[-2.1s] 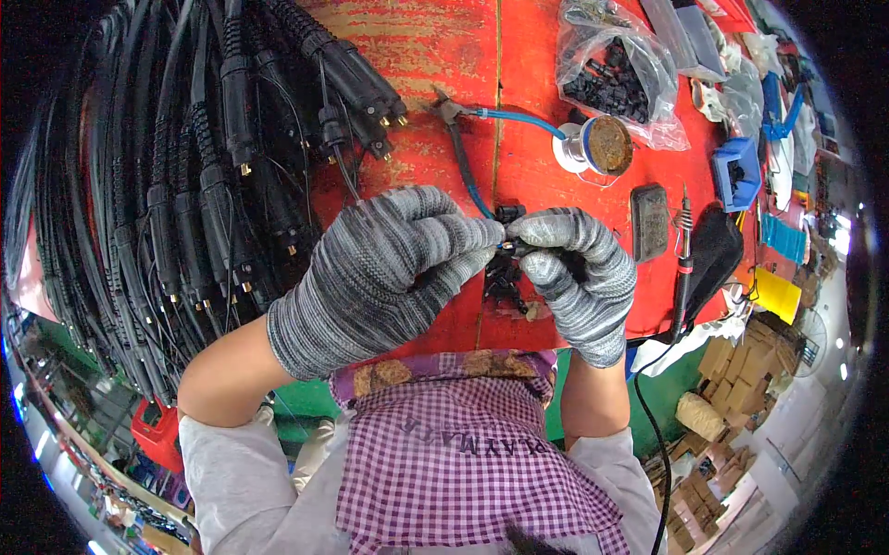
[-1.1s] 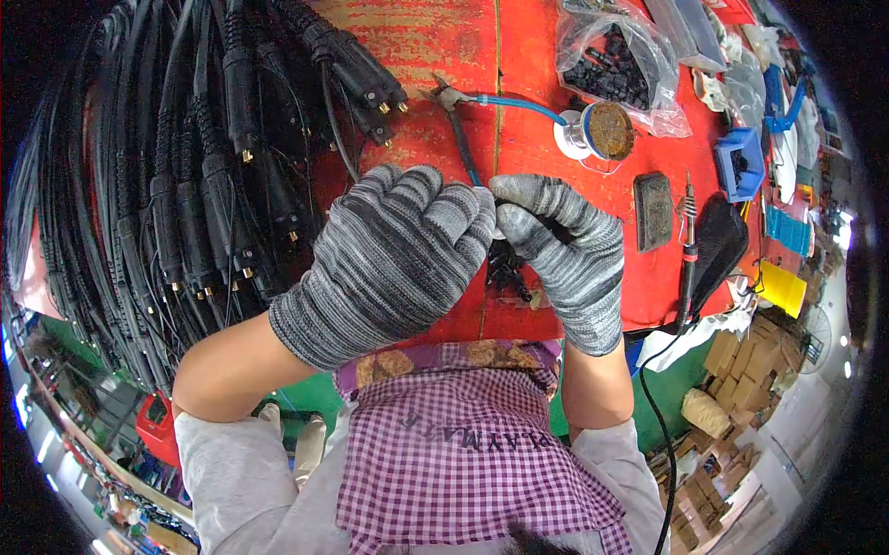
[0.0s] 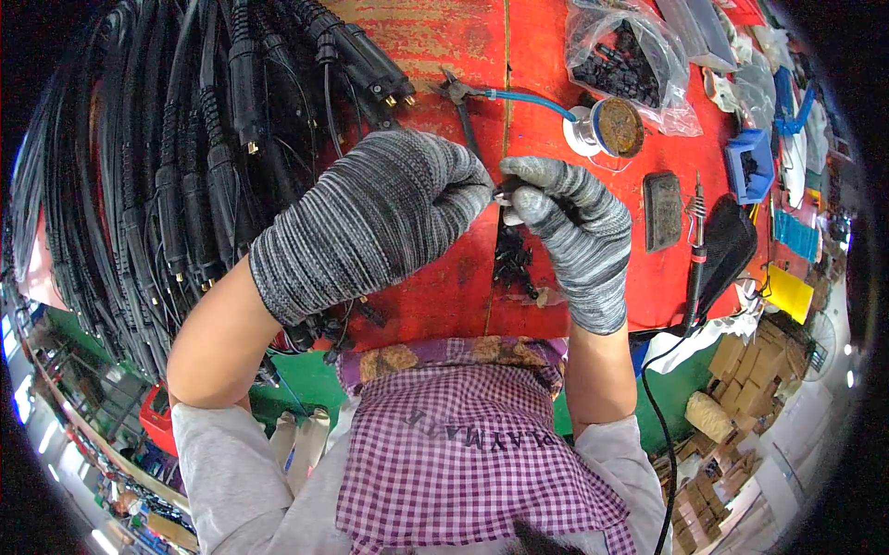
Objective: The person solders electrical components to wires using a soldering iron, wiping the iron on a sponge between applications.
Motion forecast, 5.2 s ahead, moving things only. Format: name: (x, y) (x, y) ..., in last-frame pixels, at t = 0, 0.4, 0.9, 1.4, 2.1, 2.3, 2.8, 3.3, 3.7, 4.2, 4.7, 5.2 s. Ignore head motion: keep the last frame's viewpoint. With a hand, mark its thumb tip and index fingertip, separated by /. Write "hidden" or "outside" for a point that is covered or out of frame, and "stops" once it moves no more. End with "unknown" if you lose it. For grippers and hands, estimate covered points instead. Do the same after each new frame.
small black connector plug: (506, 191) (506, 188) (502, 175) (494, 177) (516, 172) (519, 172) (522, 180) (501, 193) (493, 195) (507, 201) (506, 199) (494, 177)
black cable with thin lead and connector sleeve: (331, 122) (327, 115) (316, 121) (312, 123) (310, 117) (312, 117) (318, 115) (327, 109) (323, 106) (324, 122) (328, 121) (332, 117)
left hand: (472, 202)/(472, 189) (471, 195)/(471, 182) (461, 194)/(470, 171) (449, 186)/(466, 158) (462, 178)/(479, 156) (460, 184)/(475, 163) (472, 198)/(491, 164) (458, 211)/(467, 199) (459, 198)/(459, 200) (454, 214)/(468, 189) (457, 220)/(469, 195) (444, 229)/(464, 179)
right hand: (516, 207)/(516, 171) (522, 198)/(524, 172) (515, 184)/(515, 164) (512, 173)/(507, 154) (524, 199)/(531, 166) (525, 189)/(525, 155) (537, 173)/(524, 168) (514, 207)/(511, 181) (507, 217)/(509, 188) (516, 219)/(523, 180) (516, 214)/(511, 179) (498, 195)/(498, 161)

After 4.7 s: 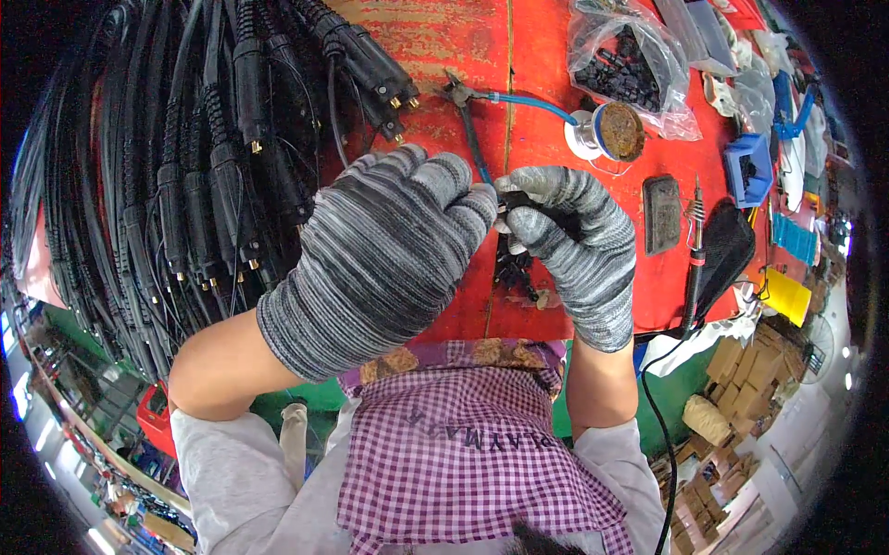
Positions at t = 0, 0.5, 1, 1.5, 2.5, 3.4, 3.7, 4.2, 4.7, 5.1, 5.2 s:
small black connector plug: (510, 203) (497, 181) (504, 182) (510, 190) (506, 185) (498, 177) (501, 179) (509, 185) stops
black cable with thin lead and connector sleeve: (335, 122) (338, 118) (325, 116) (327, 114) (316, 117) (316, 122) (326, 116) stops
left hand: (462, 222)/(474, 198) (448, 232)/(468, 182) (460, 201)/(463, 182) (460, 206)/(467, 188) (458, 200)/(462, 180) (452, 202)/(461, 176) (461, 193)/(461, 183) (464, 200)/(468, 186) (459, 210)/(462, 191) (469, 208)/(471, 191) (467, 207)/(470, 192)
right hand: (520, 218)/(515, 183) (502, 199)/(502, 165) (499, 197)/(507, 156) (514, 206)/(518, 158) (513, 199)/(519, 160) (495, 191)/(498, 151) (496, 191)/(502, 152) (509, 202)/(514, 157) (507, 216)/(515, 161) (505, 211)/(511, 155) (505, 210)/(513, 154)

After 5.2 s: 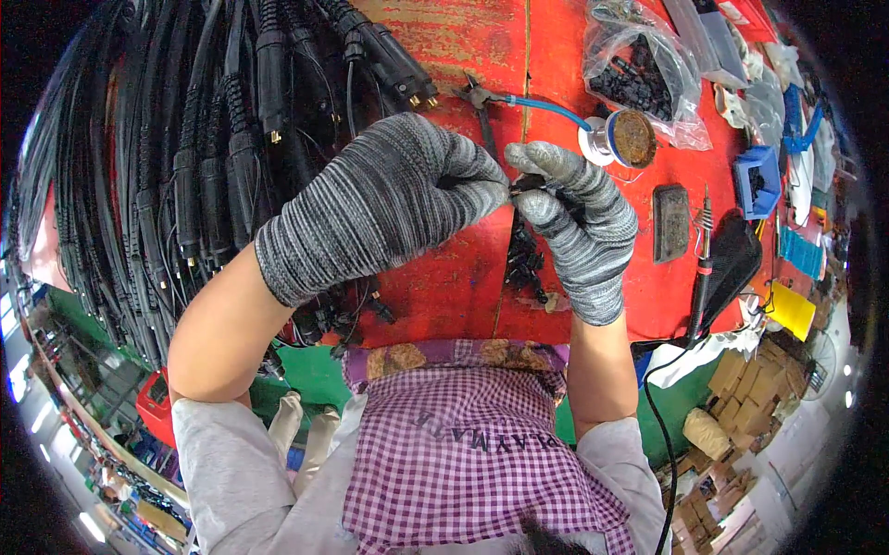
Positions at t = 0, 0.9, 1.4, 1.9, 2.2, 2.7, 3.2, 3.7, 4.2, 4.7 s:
soldering iron with red and black handle: (704, 268) (704, 268) (704, 268) (704, 268) (710, 272) (686, 301) (669, 262) stops
small black connector plug: (525, 185) (530, 182) (533, 177) (518, 172) (523, 170) (531, 167) (526, 172) stops
black cable with thin lead and connector sleeve: (349, 105) (356, 103) (356, 101) (391, 95) (406, 93) (430, 90) (421, 92) stops
left hand: (485, 203)/(487, 189) (498, 200)/(497, 186) (498, 195)/(501, 182) (490, 183)/(488, 173) unknown
right hand: (521, 207)/(531, 153) (538, 199)/(541, 152) (537, 201)/(549, 140) (669, 300)/(659, 275) (715, 312)/(699, 289) (691, 339)/(678, 312) (677, 298)/(660, 266) stops

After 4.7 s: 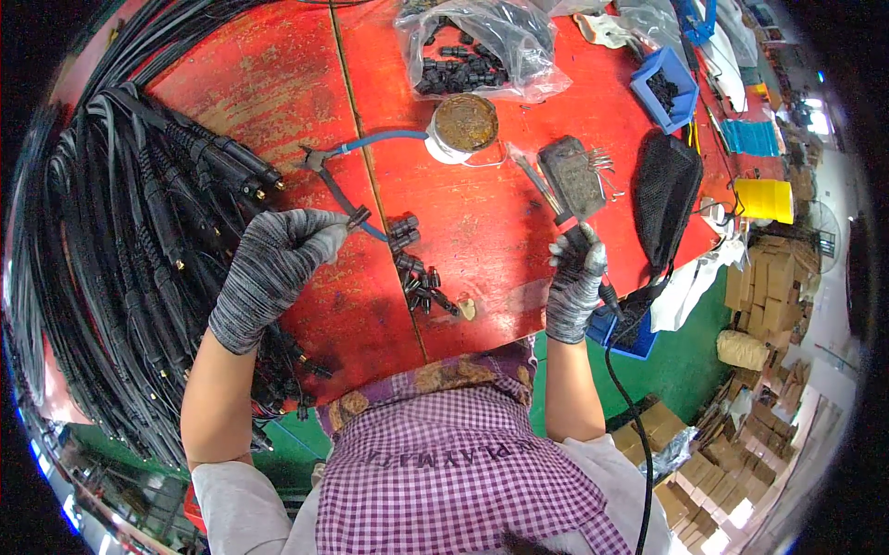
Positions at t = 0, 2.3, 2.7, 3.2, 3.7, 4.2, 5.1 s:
soldering iron with red and black handle: (568, 223) (633, 255) (656, 272) (628, 213) (620, 206) stops
small black connector plug: (358, 216) (367, 155) (354, 183) (356, 187) (375, 201) (367, 235) (440, 215)
black cable with thin lead and connector sleeve: (242, 203) (222, 220) (230, 196) (233, 190) (224, 221) (213, 229) (276, 187)
left hand: (333, 239)/(343, 227) (343, 183)/(346, 178) (330, 208)/(342, 198) (333, 211)/(343, 198) (339, 231)/(347, 213) (325, 264)/(332, 225) (210, 172)/(225, 144)
right hand: (603, 252)/(578, 226) (678, 293)/(646, 262) (686, 298)/(672, 282) (657, 236)/(637, 221) (523, 251)/(515, 224) (377, 245)/(365, 221) (438, 229)/(437, 205)

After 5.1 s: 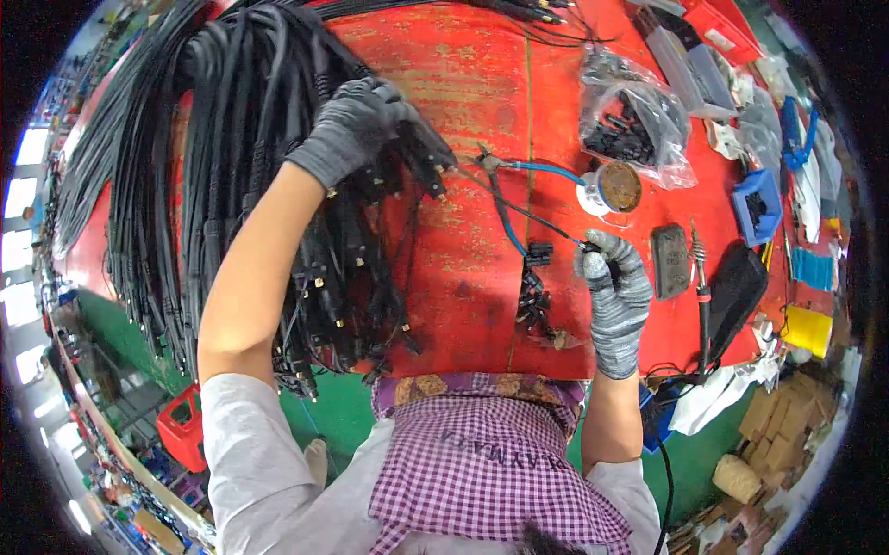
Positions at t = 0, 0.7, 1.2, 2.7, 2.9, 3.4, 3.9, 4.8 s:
small black connector plug: (590, 248) (572, 265) (556, 273) (541, 277) (542, 276) (540, 281) (536, 277) hidden
black cable with thin lead and connector sleeve: (458, 169) (418, 182) (424, 179) (416, 176) (417, 172) (419, 173) (421, 182) hidden
left hand: (382, 127)/(409, 110) (516, 256)/(538, 225) (517, 275)/(536, 250) (510, 287)/(525, 250) (517, 300)/(532, 252) (506, 284)/(534, 254) (502, 297)/(512, 262) (518, 266)/(523, 253)
right hand: (586, 258)/(589, 240) (564, 279)/(574, 254) (548, 290)/(564, 263) (529, 295)/(550, 272) (530, 297)/(553, 273) (524, 297)/(547, 280) (525, 290)/(547, 271) (541, 263)/(540, 269)

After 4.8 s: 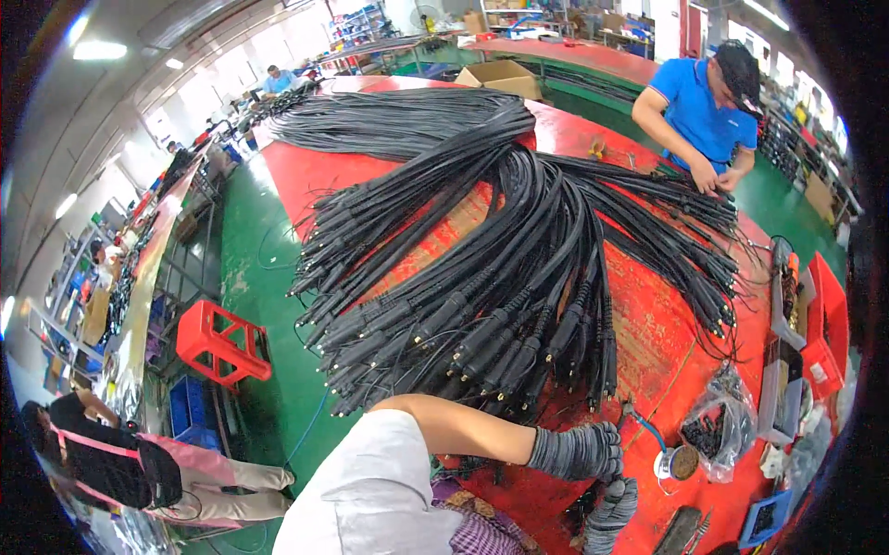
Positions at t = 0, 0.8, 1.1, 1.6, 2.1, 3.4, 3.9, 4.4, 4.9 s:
small black connector plug: hidden hidden hidden hidden (618, 466) (589, 483) hidden hidden hidden
black cable with thin lead and connector sleeve: hidden hidden hidden hidden (589, 392) (583, 405) (571, 402) (562, 420) (562, 420)
left hand: (604, 475)/(612, 469) (606, 472)/(609, 463) (594, 470)/(594, 463) (599, 471)/(599, 464) (592, 474)/(619, 443) (576, 481)/(582, 471) (573, 473)/(573, 461) (516, 434)/(545, 413) outside
right hand: (619, 479)/(612, 485) (617, 483)/(609, 491) (609, 483)/(617, 491) (618, 483)/(604, 494) (621, 478)/(618, 481) (593, 487)/(588, 490) (585, 480)/(581, 482) (554, 542)/(549, 551) (527, 548)/(530, 552)

